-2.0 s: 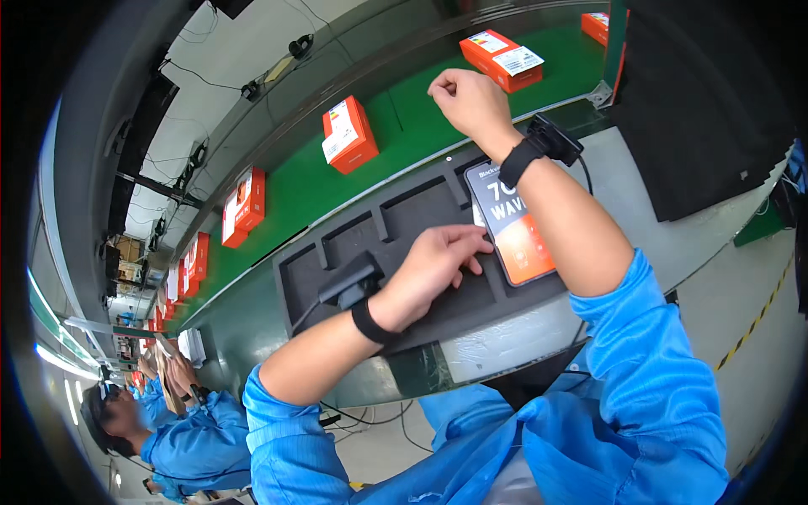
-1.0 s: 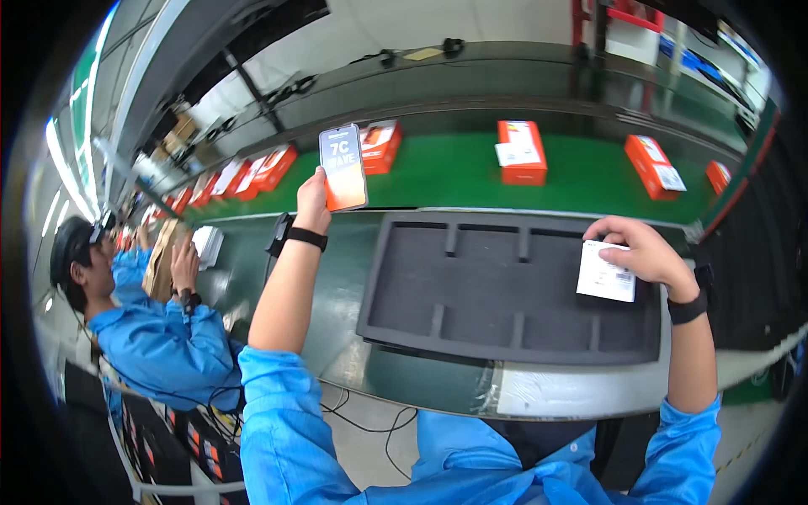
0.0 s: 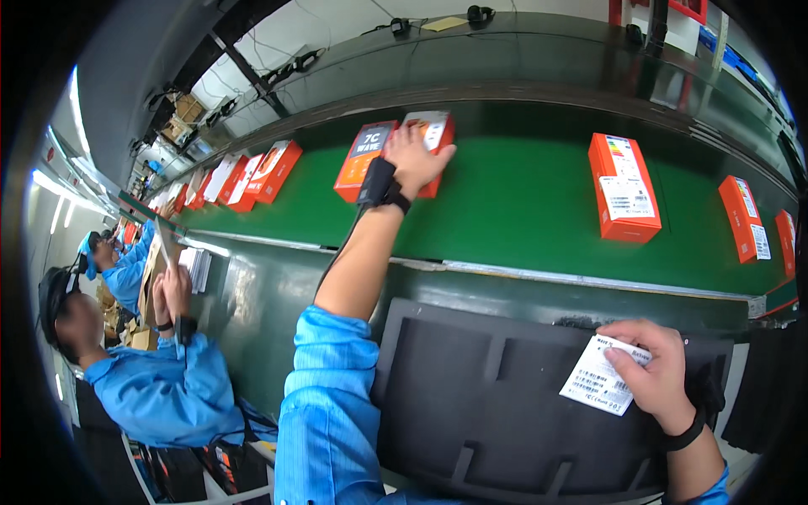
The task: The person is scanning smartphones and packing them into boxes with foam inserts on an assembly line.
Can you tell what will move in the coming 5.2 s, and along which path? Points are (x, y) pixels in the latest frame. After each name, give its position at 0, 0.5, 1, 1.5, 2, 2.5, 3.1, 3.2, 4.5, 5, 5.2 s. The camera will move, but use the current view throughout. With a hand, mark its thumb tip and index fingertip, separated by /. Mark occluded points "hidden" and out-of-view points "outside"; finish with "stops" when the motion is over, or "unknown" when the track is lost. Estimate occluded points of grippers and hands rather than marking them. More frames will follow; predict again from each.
7C Wave smartphone: hidden hidden hidden hidden hidden hidden (341, 364) (341, 364) (341, 364) (391, 374) (422, 363)
white barcode label: (605, 375) (593, 386) (590, 377) (579, 377) (540, 338) (556, 193) stops
orange box lid: (427, 149) (367, 112) (387, 148) (388, 155) (647, 165) stops
black foam tray: (537, 404) (537, 404) (537, 404) (537, 404) (537, 404) (537, 404) (634, 458) (667, 455) hidden hidden hidden
left hand: (447, 149)/(413, 124) (366, 118)/(359, 102) (384, 156)/(382, 125) (358, 146)/(369, 147) (511, 270)/(504, 272) (351, 152)/(355, 163) (332, 283)/(365, 268) (328, 282)/(361, 266) (360, 378)/(346, 339) (333, 402)/(348, 396) (366, 402)/(379, 376)
right hand: (610, 356)/(604, 337) (588, 340)/(579, 319) (566, 340)/(555, 321) (550, 329)/(538, 309) (544, 299)/(538, 263) (511, 300)/(504, 267) (692, 464)/(703, 449) (718, 479)/(728, 464) unknown

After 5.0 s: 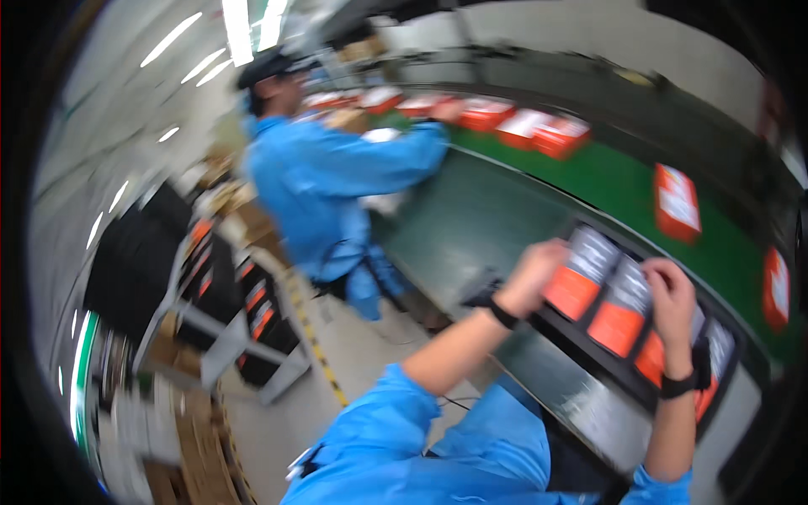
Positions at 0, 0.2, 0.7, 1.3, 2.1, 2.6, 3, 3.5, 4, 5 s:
7C Wave smartphone: (581, 271) (598, 275) (524, 184) (546, 126) hidden hidden hidden hidden hidden hidden
7C Wave smartphone: (622, 307) (622, 307) (622, 307) (622, 307) (622, 307) (622, 307) (622, 307) (622, 307) (622, 307) (608, 278)
white barcode label: hidden hidden (595, 225) (638, 168) (599, 153) (648, 170) (651, 178) (664, 168) (619, 154) (671, 159)
orange box lid: (562, 135) (562, 135) (562, 135) (562, 135) (591, 103) (589, 115) (600, 128) (659, 158) stops
left hand: (573, 253)/(580, 255) (582, 265)/(589, 259) (506, 177)/(514, 168) (531, 106)/(532, 108) (598, 122)/(584, 108) (579, 126)/(568, 106) (586, 141)/(575, 119) (593, 129)/(599, 137) (599, 143)/(593, 140) (593, 261)/(598, 277)
right hand: (659, 275)/(653, 273) (649, 243)/(642, 243) (591, 269)/(611, 244) (581, 275)/(609, 236) (578, 265)/(594, 232) (574, 263)/(592, 231) (583, 253)/(591, 228) (627, 203)/(635, 191) (667, 203)/(670, 197) (649, 189)/(648, 191)

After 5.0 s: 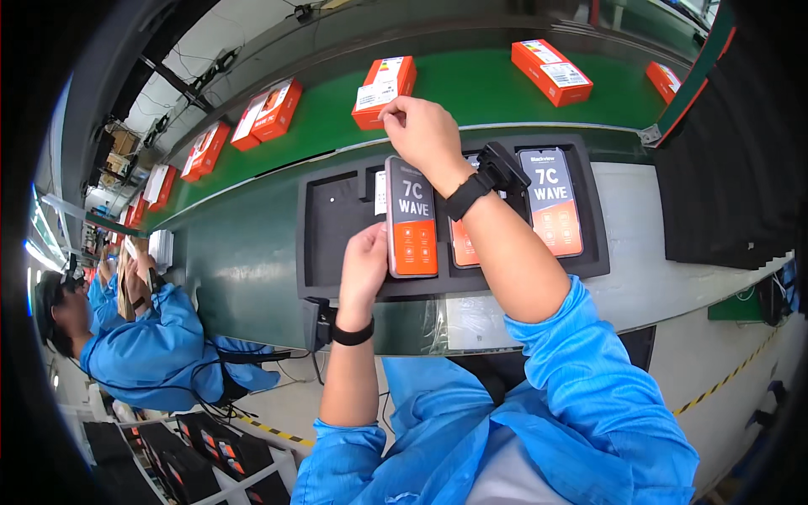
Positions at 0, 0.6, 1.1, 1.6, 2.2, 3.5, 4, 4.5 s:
7C Wave smartphone: (412, 217) (388, 223) (388, 223) (388, 223) (388, 223) (287, 90) (314, 82) (322, 80)
orange box lid: (278, 109) (278, 109) (278, 109) (278, 109) (278, 109) (278, 109) (278, 109) (388, 57)
left hand: (384, 221)/(401, 225) (492, 186)/(480, 151) (508, 249)/(501, 236) (457, 299)/(442, 236) (486, 239)/(487, 164) (296, 96)/(274, 87) (322, 84)/(304, 90) (384, 80)/(372, 54)
right hand: (389, 119)/(391, 120) (322, 220)/(318, 204) (374, 153)/(366, 157) (386, 159)/(383, 160) (396, 180)/(401, 172) (383, 227)/(384, 182) (379, 226)/(377, 185) (379, 221)/(377, 187)

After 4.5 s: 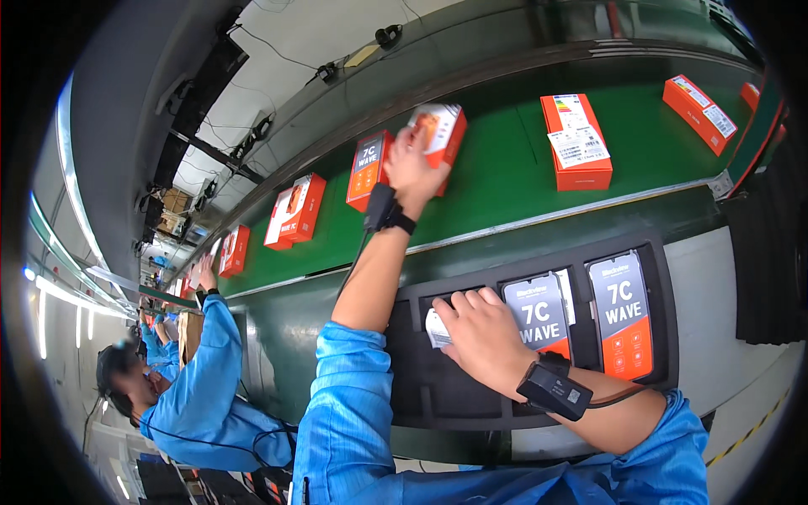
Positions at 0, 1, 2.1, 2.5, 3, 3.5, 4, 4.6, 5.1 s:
7C Wave smartphone: (539, 326) (539, 326) (539, 326) (539, 326) (562, 327) (371, 272) (318, 183) (324, 180) hidden
white barcode label: (438, 327) (451, 328) (422, 161) (494, 133) stops
white barcode label: (566, 297) (566, 297) hidden hidden hidden (545, 300) (506, 314) (475, 336) (480, 344)
orange box lid: (436, 141) (409, 153) (490, 146) stops
orange box lid: (303, 208) (303, 208) (303, 208) (303, 208) (303, 208) (303, 208) (303, 208) (368, 162) (321, 165)
left hand: (436, 160)/(417, 129) (408, 169)/(391, 142) (417, 158)/(417, 157) (467, 304)/(473, 278) (540, 314)/(550, 318) (359, 267)/(372, 261) (299, 183)/(305, 177) (392, 171)/(355, 154) (325, 184)/(309, 167)
right hand: (451, 340)/(446, 307) (453, 331)/(446, 312) (509, 203)/(516, 181) (509, 186)/(505, 180) (534, 168)/(526, 165) (565, 273)/(555, 252) (523, 334)/(519, 288) (491, 343)/(474, 294) (507, 326)/(489, 298)

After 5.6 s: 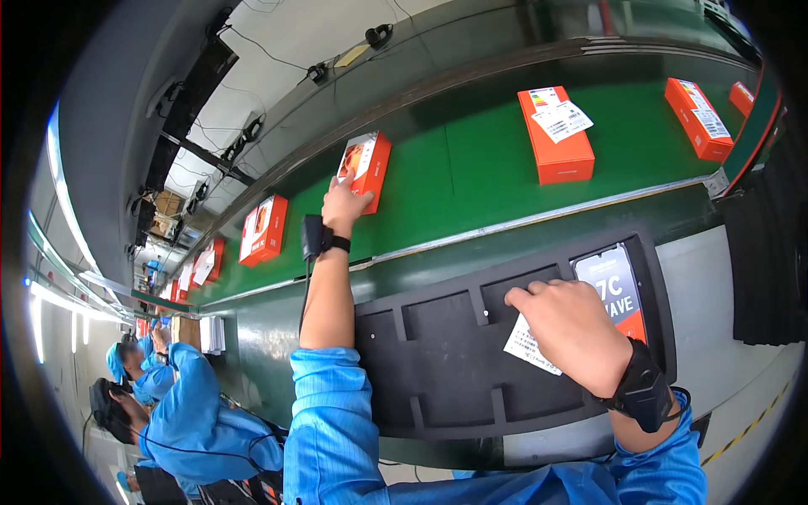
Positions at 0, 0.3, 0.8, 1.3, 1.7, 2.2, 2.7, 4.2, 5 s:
7C Wave smartphone: (611, 297) (611, 297) (611, 297) (611, 297) (611, 297) (537, 373) (258, 305) (257, 224) hidden
white barcode label: (533, 345) (505, 329) (449, 236) (351, 207) stops
white barcode label: hidden hidden hidden hidden hidden (517, 302) (533, 307) (360, 316) (330, 329)
orange box lid: (364, 170) (361, 167) (363, 193) stops
orange box lid: (268, 227) (268, 227) (268, 227) (268, 227) (268, 227) (268, 227) (268, 227) (293, 212) (268, 212)
left hand: (369, 195)/(349, 170) (336, 178)/(350, 173) (453, 236)/(452, 225) (343, 190)/(335, 180) (474, 371)/(492, 343) (531, 337)/(547, 324) (254, 293)/(262, 281) (304, 223)/(286, 199) (271, 214)/(262, 192)
right hand: (542, 320)/(533, 310) (505, 310)/(497, 300) (478, 239)/(485, 231) (448, 259)/(451, 229) (527, 185)/(526, 158) (647, 250)/(640, 243) (546, 325)/(543, 298) (348, 318)/(350, 306) (318, 330)/(328, 320)

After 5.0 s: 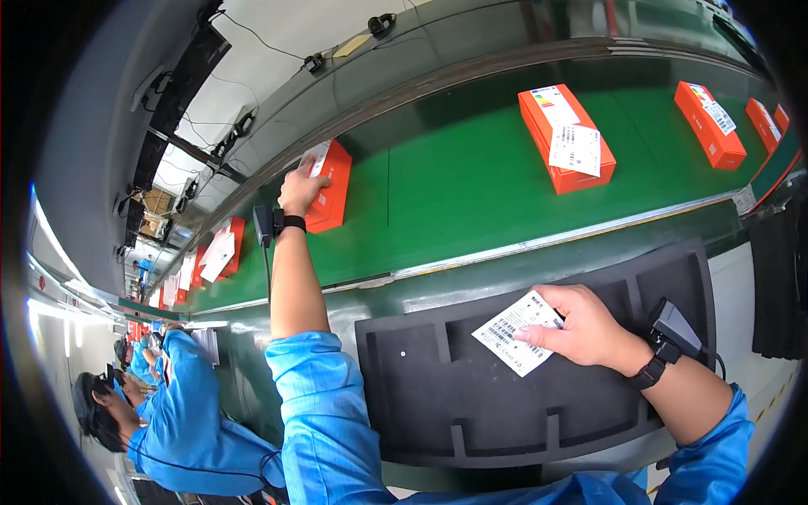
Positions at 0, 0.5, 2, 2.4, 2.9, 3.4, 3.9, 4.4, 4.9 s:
white barcode label: (519, 332) (495, 324) (407, 207) (410, 183) stops
orange box lid: (323, 179) (330, 176) (407, 166) stops
black foam tray: (530, 366) (530, 366) (530, 366) (530, 366) (560, 412) hidden (685, 471) (676, 423) (699, 420)
left hand: (327, 182)/(313, 155) (342, 183)/(321, 159) (393, 226)/(404, 235) (371, 205)/(345, 191) (337, 362)/(325, 334) outside (499, 431)/(515, 408) (345, 399)/(336, 379) (349, 403)/(340, 386)
right hand: (519, 336)/(522, 319) (499, 331)/(502, 317) (492, 268)/(493, 257) (501, 276)/(496, 269) (659, 351)/(685, 318) (711, 492)/(735, 459) outside (653, 469)/(650, 467) (669, 415)/(679, 401)

